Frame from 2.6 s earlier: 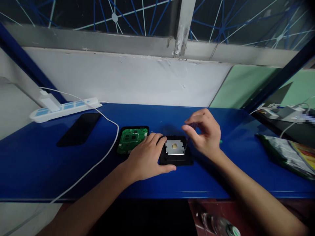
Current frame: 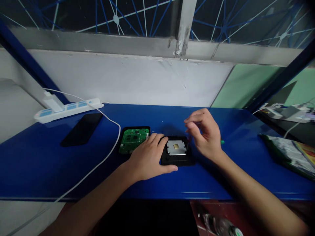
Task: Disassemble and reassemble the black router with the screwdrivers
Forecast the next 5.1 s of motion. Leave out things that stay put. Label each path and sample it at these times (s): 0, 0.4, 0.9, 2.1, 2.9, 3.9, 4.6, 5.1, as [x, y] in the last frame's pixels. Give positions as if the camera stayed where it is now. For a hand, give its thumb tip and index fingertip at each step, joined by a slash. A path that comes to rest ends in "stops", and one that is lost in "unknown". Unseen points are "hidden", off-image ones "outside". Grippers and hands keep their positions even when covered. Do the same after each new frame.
small screwdriver with clear purple and red handle: [190, 136] [191, 137] [189, 134] [188, 123] [187, 122] [183, 131] [180, 133] [179, 134]
black plastic router cover: [177, 151] [177, 152] [177, 152] [177, 155] [178, 156] [185, 158] stops
left hand: [176, 169]/[169, 140] [176, 169]/[169, 140] [176, 169]/[169, 140] [177, 177]/[169, 144] [174, 148]/[170, 135] [180, 172]/[173, 146] [179, 172]/[172, 147] [177, 169]/[171, 149]
right hand: [189, 124]/[185, 124] [197, 120]/[189, 120] [188, 123]/[184, 116] [197, 115]/[198, 114] [194, 115]/[197, 113] [178, 131]/[183, 116] [180, 134]/[179, 121] [182, 131]/[178, 118]

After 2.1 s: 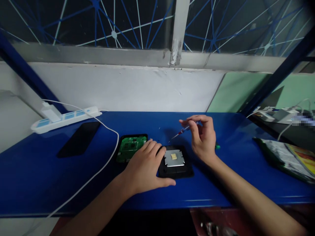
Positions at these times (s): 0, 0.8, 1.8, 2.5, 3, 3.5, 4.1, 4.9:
small screwdriver with clear purple and red handle: [184, 130] [182, 128] [179, 138] [176, 140] [175, 141] [174, 142] [176, 141] [177, 140]
black plastic router cover: [175, 162] [175, 163] [182, 164] stops
left hand: [175, 184]/[166, 151] [172, 155]/[167, 142] [178, 179]/[171, 152] [177, 179]/[170, 154] [175, 176]/[168, 156] stops
right hand: [191, 122]/[193, 121] [189, 122]/[192, 120] [174, 138]/[178, 123] [176, 141]/[174, 129] [177, 138]/[174, 126] [178, 139]/[172, 129] [178, 137]/[174, 125] [172, 141]/[173, 134]

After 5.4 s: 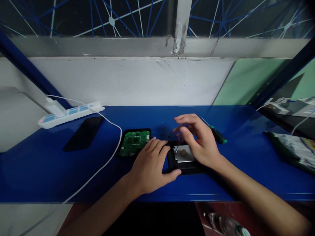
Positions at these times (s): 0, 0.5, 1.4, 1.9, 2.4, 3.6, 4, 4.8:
small screwdriver with clear purple and red handle: [181, 136] [181, 136] [181, 135] [185, 132] [181, 138] [180, 139] [186, 135] [180, 126]
left hand: [178, 170]/[172, 151] [178, 170]/[172, 151] [178, 171]/[172, 151] [178, 171]/[171, 152] [178, 170]/[172, 152] [178, 170]/[172, 151] [178, 170]/[172, 152] [177, 158]/[171, 139]
right hand: [181, 131]/[177, 123] [184, 131]/[177, 125] [179, 134]/[176, 122] [191, 126]/[190, 113] [186, 129]/[184, 117] [182, 131]/[178, 121] [196, 124]/[188, 112] [191, 119]/[187, 111]

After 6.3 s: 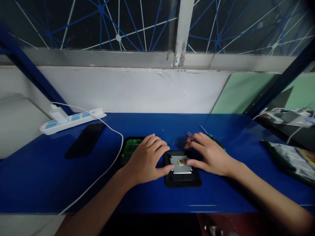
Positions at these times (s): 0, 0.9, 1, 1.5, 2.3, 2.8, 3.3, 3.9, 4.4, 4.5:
silver metal plate with yellow thermal pad: [181, 164] [181, 162] [180, 160] [180, 160] [176, 156] [177, 154] [186, 155] [188, 159] [178, 156] [179, 154]
left hand: [173, 165]/[171, 151] [176, 180]/[177, 150] [175, 181]/[177, 149] [176, 168]/[177, 149] [174, 162]/[173, 146] [173, 158]/[175, 144] [186, 165]/[186, 145] [186, 168]/[186, 149] [174, 164]/[175, 147] [174, 162]/[175, 147]
right hand: [187, 162]/[186, 148] [186, 174]/[183, 154] [186, 171]/[183, 151] [185, 171]/[183, 150] [184, 165]/[183, 144] [183, 169]/[182, 144] [185, 183]/[184, 136] [183, 169]/[183, 148] [184, 163]/[182, 144] [184, 162]/[182, 143]

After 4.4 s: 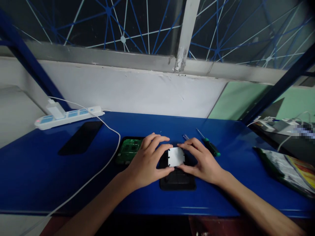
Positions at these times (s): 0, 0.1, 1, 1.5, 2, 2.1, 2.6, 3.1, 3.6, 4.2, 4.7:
silver metal plate with yellow thermal pad: [176, 157] [177, 156] [177, 157] [184, 154] [186, 155] [187, 155] [179, 153] [178, 155] [179, 162] [178, 168] [177, 167]
left hand: [171, 165]/[173, 149] [171, 164]/[173, 149] [169, 165]/[171, 149] [183, 161]/[185, 145] [182, 165]/[184, 143] [183, 168]/[186, 144] [177, 163]/[180, 146] [175, 163]/[177, 149] [177, 172]/[175, 158] [176, 179]/[173, 165] [177, 179]/[173, 165]
right hand: [180, 165]/[179, 146] [180, 165]/[179, 145] [181, 171]/[180, 148] [182, 167]/[187, 144] [179, 174]/[181, 137] [178, 169]/[180, 141] [182, 164]/[183, 145] [182, 166]/[183, 146] [187, 160]/[182, 148] [189, 145]/[187, 142] [190, 142]/[191, 141]

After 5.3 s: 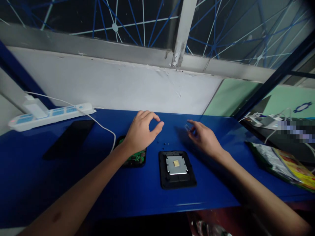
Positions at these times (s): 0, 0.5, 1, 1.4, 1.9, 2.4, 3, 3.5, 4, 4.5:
small screwdriver with clear purple and red handle: [188, 129] [179, 130] [178, 132] [178, 132] [182, 130] [191, 136] [190, 138] [190, 138] [191, 138] [191, 140]
left hand: [162, 122]/[159, 124] [166, 118]/[166, 120] [166, 124]/[168, 124] [165, 126]/[168, 127] [164, 129]/[169, 131] [171, 143]/[175, 154] [174, 151]/[181, 161] [175, 152]/[181, 161] [174, 151]/[180, 161] [174, 151]/[178, 155]
right hand: [188, 131]/[187, 122] [181, 129]/[184, 116] [180, 131]/[183, 118] [180, 131]/[182, 118] [185, 128]/[189, 116] [191, 127]/[192, 117] [189, 129]/[189, 119] [189, 129]/[189, 119] [190, 131]/[191, 118] [193, 141]/[194, 125]

